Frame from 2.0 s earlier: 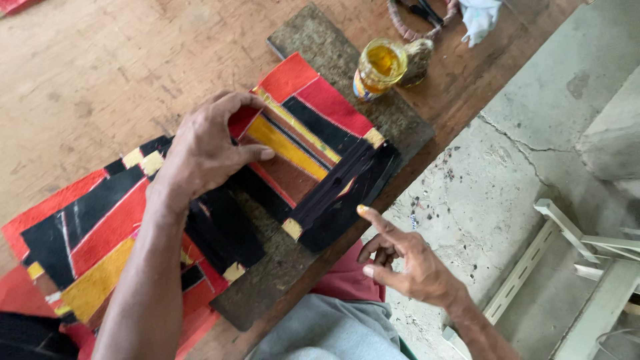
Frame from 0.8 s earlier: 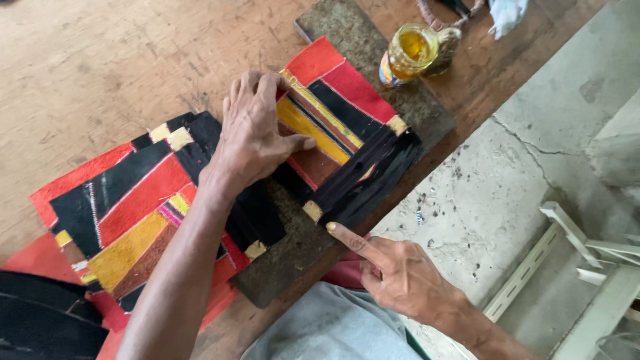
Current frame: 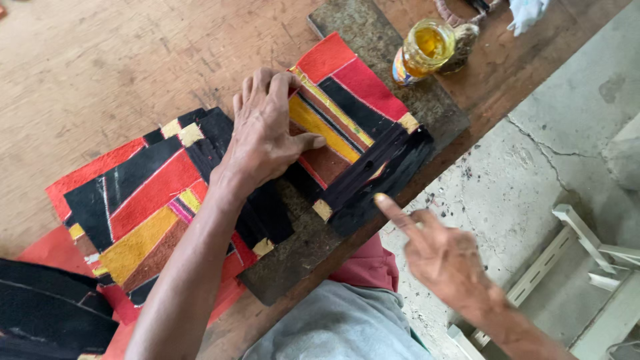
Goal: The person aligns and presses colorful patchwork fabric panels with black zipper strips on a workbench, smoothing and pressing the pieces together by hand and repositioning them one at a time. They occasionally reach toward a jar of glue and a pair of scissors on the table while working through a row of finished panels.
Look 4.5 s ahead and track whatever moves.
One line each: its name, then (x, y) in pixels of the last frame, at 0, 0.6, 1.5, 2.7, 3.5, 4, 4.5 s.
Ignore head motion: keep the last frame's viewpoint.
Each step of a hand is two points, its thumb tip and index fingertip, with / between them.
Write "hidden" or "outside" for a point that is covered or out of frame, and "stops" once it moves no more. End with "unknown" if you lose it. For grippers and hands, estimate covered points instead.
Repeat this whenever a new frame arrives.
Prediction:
right hand: (406, 236)/(372, 210) (450, 213)/(433, 168) (458, 117)/(455, 67) (411, 214)/(408, 150) (395, 252)/(368, 215) (423, 231)/(393, 191) (448, 196)/(431, 139)

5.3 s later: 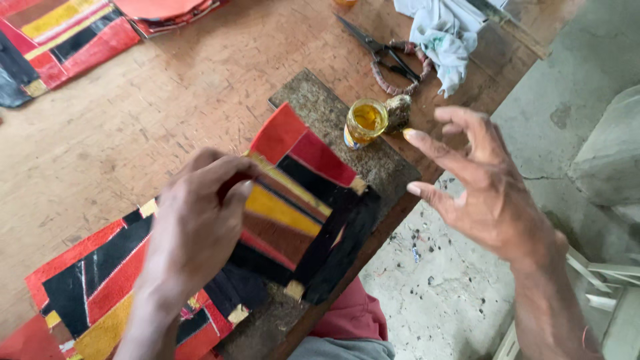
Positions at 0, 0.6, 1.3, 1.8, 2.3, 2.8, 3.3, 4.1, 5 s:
patchwork panel with black zipper strip: (292, 203) (295, 221) (304, 212) stops
left hand: (241, 189)/(251, 175) (275, 271)/(261, 231) (286, 270)/(263, 226) stops
right hand: (410, 199)/(405, 144) (383, 154)/(369, 127) (421, 254)/(411, 183) (384, 292)/(372, 251) (345, 339)/(319, 293) (382, 260)/(380, 201) (401, 255)/(377, 208) (406, 257)/(399, 198) (410, 181)/(402, 138)

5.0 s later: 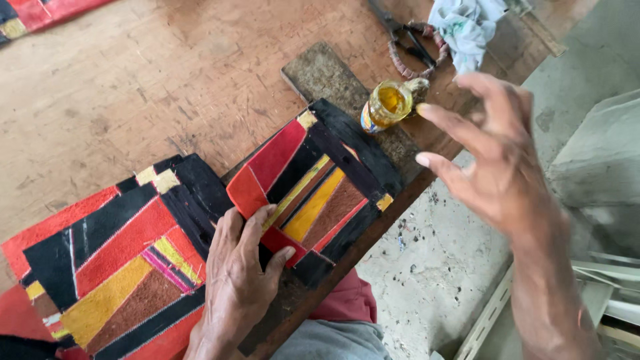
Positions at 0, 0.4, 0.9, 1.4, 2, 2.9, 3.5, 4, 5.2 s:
patchwork panel with black zipper strip: (313, 193) (314, 192) (314, 191) (315, 192) (314, 191) (313, 188) (315, 199) (279, 187) (308, 185)
left hand: (290, 253)/(269, 206) (289, 252)/(270, 205) (290, 251)/(269, 206) (291, 249)/(270, 202) (292, 247)/(266, 201) (291, 193)/(262, 136) (290, 165)/(273, 145) (247, 212)/(242, 179) (295, 234)/(280, 191)
right hand: (423, 168)/(422, 122) (390, 155)/(389, 124) (462, 195)/(513, 133) (371, 284)/(359, 215) (353, 295)/(321, 259) (380, 262)/(349, 218) (423, 166)/(419, 115) (399, 145)/(380, 115) (361, 317)/(338, 267)

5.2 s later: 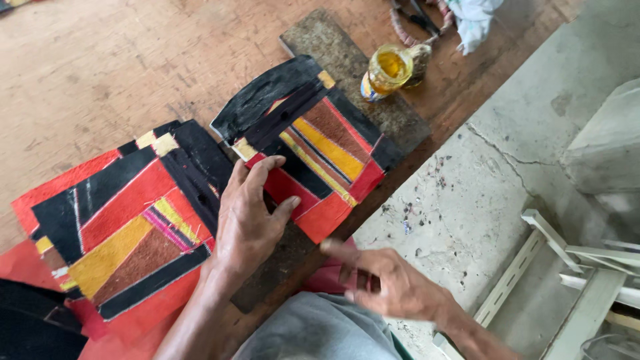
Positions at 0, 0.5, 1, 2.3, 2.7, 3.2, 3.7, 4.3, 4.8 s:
left hand: (295, 202)/(279, 159) (297, 202)/(279, 157) (295, 203)/(278, 156) (269, 182)/(224, 140) (293, 157)/(252, 74) (289, 159)/(257, 82) (292, 159)/(256, 84) (292, 155)/(254, 77) (288, 163)/(254, 84)
right hand: (361, 288)/(339, 238) (364, 235)/(353, 179) (387, 214)/(376, 159) (484, 106)/(519, 60) (390, 234)/(366, 174) (357, 260)/(331, 192) (362, 262)/(327, 210) (363, 262)/(328, 230) (379, 235)/(351, 200)

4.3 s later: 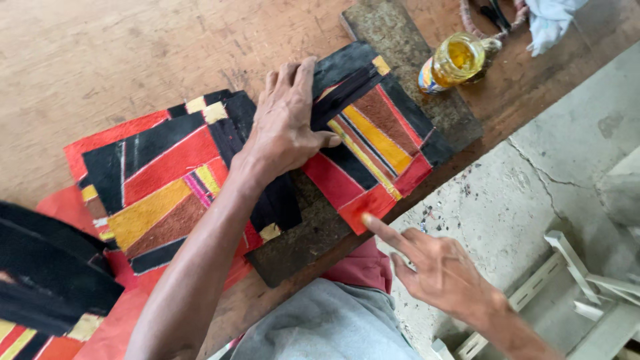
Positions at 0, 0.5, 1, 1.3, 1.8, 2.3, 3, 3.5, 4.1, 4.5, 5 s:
patchwork panel with black zipper strip: (362, 138) (359, 141) (356, 140) (359, 144) (322, 124) (353, 143) stops
left hand: (337, 141)/(312, 53) (332, 148)/(312, 61) (329, 149)/(309, 56) (330, 127)/(308, 50) (291, 134)/(226, 60) (322, 205)/(304, 148) (322, 219)/(308, 153) (323, 217)/(308, 158) stops
right hand: (393, 261)/(364, 223) (413, 235)/(391, 195) (429, 212)/(398, 165) (402, 238)/(374, 204) (447, 111)/(442, 79) (494, 92)/(492, 73) (419, 251)/(410, 199) (396, 260)/(392, 197) (389, 250)/(371, 204) (374, 257)/(349, 217) (390, 260)/(365, 221)

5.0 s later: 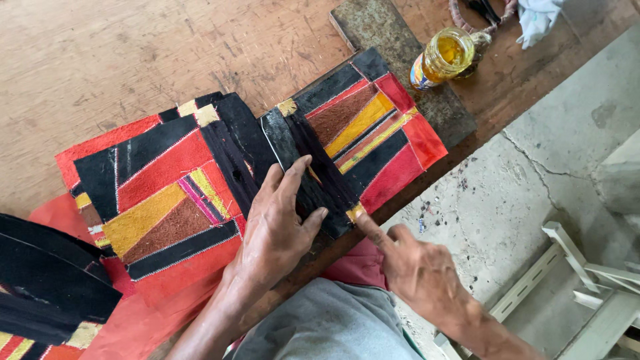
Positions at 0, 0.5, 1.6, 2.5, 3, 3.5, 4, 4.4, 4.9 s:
patchwork panel with black zipper strip: (352, 140) (348, 143) (354, 142) (356, 141) (355, 140) (356, 139) (354, 142) (356, 141) (248, 47)
left hand: (324, 211)/(305, 153) (318, 214)/(302, 154) (326, 133)/(303, 74) (328, 133)/(313, 82) (329, 132)/(312, 82) (330, 132)/(313, 82) (327, 132)/(311, 85) (327, 129)/(305, 90) outside
right hand: (389, 255)/(363, 217) (386, 238)/(381, 199) (465, 117)/(470, 75) (397, 238)/(389, 179) (393, 246)/(364, 200) (418, 234)/(395, 194) (445, 192)/(428, 141) (409, 226)/(389, 184) (379, 186)/(370, 147)

